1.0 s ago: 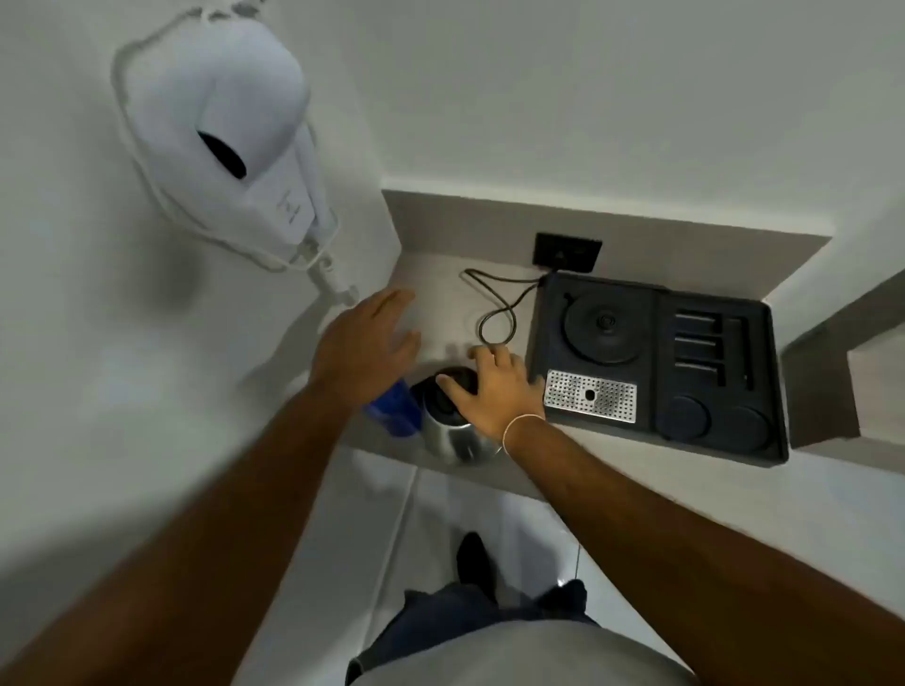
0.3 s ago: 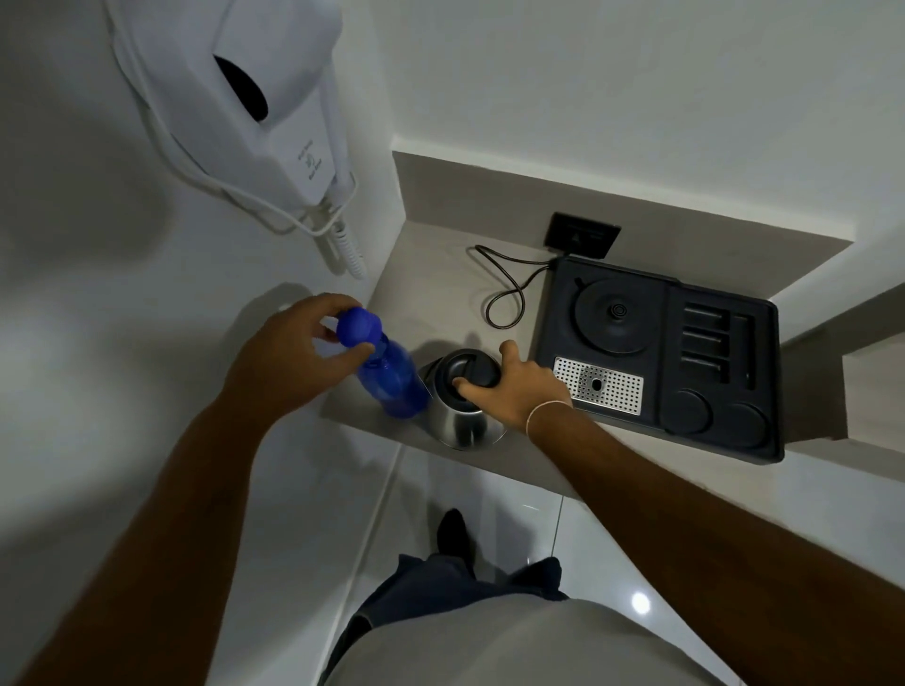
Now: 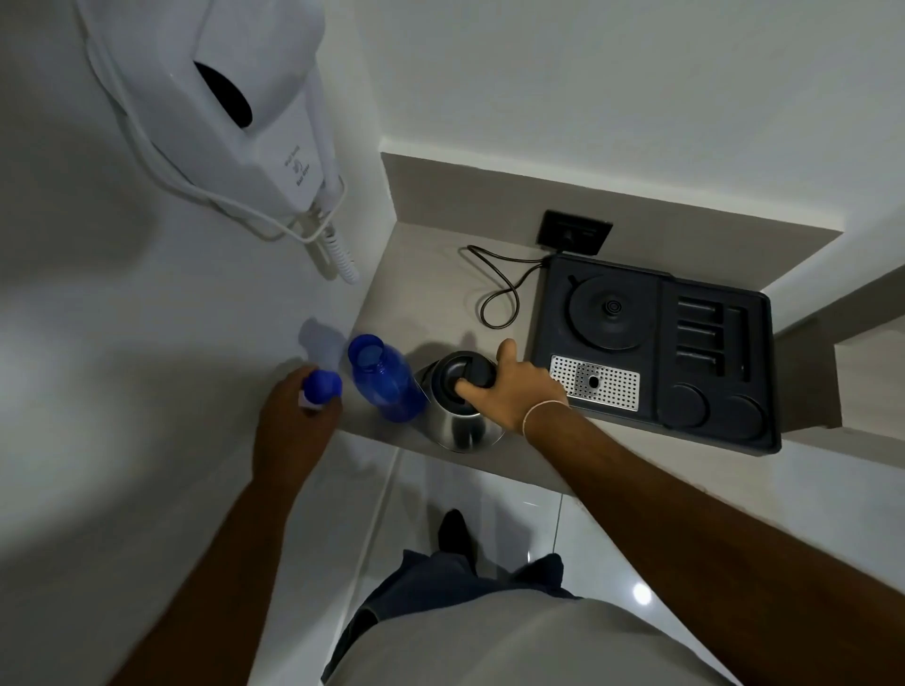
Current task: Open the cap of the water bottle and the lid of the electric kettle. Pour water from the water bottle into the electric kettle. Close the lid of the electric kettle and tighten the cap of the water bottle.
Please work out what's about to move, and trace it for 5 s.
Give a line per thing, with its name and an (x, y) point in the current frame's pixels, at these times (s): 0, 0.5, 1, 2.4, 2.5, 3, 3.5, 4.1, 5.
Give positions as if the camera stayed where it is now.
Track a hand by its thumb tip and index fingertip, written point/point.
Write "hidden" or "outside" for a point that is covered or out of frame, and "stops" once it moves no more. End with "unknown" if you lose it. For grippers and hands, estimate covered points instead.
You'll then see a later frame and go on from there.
blue plastic water bottle: (387, 380) (387, 380) (383, 374) (372, 413) (373, 413) (372, 411) (374, 408) (375, 386) (373, 369)
blue bottle cap: (321, 386) (358, 401) hidden hidden hidden hidden hidden hidden hidden
left hand: (340, 397)/(329, 379) (374, 414)/(361, 409) (413, 408)/(384, 371) (349, 453)/(347, 373) (344, 451)/(347, 372) (338, 445)/(348, 366) (341, 438)/(349, 363) (391, 416)/(363, 364) (407, 399)/(375, 350)
right hand: (456, 384)/(496, 365) (500, 375)/(513, 376) (508, 376)/(507, 397) (509, 376)/(505, 399) (510, 378)/(507, 400) (510, 377)/(507, 399) (512, 379)/(510, 402) (510, 382)/(515, 396) (454, 384)/(495, 370)

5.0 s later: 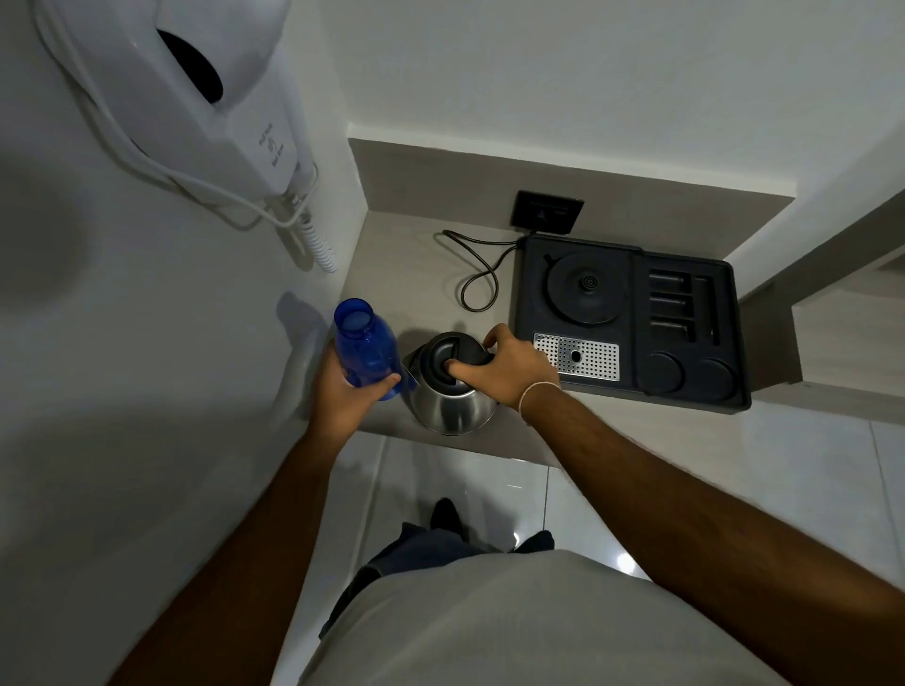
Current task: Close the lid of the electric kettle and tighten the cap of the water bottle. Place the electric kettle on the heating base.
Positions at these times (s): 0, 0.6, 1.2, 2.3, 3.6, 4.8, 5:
blue plastic water bottle: (368, 349) (370, 358) (388, 349) stops
blue bottle cap: hidden hidden (338, 401) (353, 324) hidden (351, 325) (351, 325)
steel electric kettle with black lid: (452, 385) (453, 386) (454, 385) (458, 386) (455, 387) (600, 252) (618, 255)
left hand: (397, 385)/(360, 339) (394, 400)/(368, 348) (353, 402)/(340, 386) (381, 332)/(354, 296) (409, 314)/(409, 240) (591, 155)/(575, 83) (575, 191)/(561, 136)
right hand: (444, 365)/(482, 349) (445, 365)/(483, 347) (444, 363)/(483, 348) (445, 364)/(486, 349) (485, 336)/(499, 368) (683, 217)/(680, 239) (692, 225)/(691, 242)

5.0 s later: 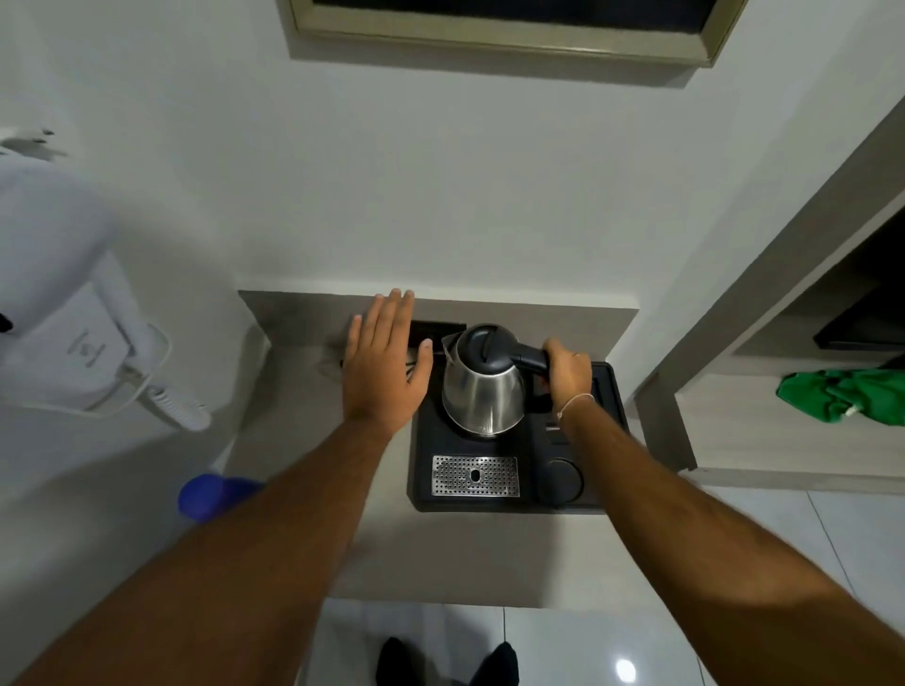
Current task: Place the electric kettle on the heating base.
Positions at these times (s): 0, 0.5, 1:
left hand: (420, 339)/(402, 295) (423, 356)/(406, 314) (426, 356)/(410, 315)

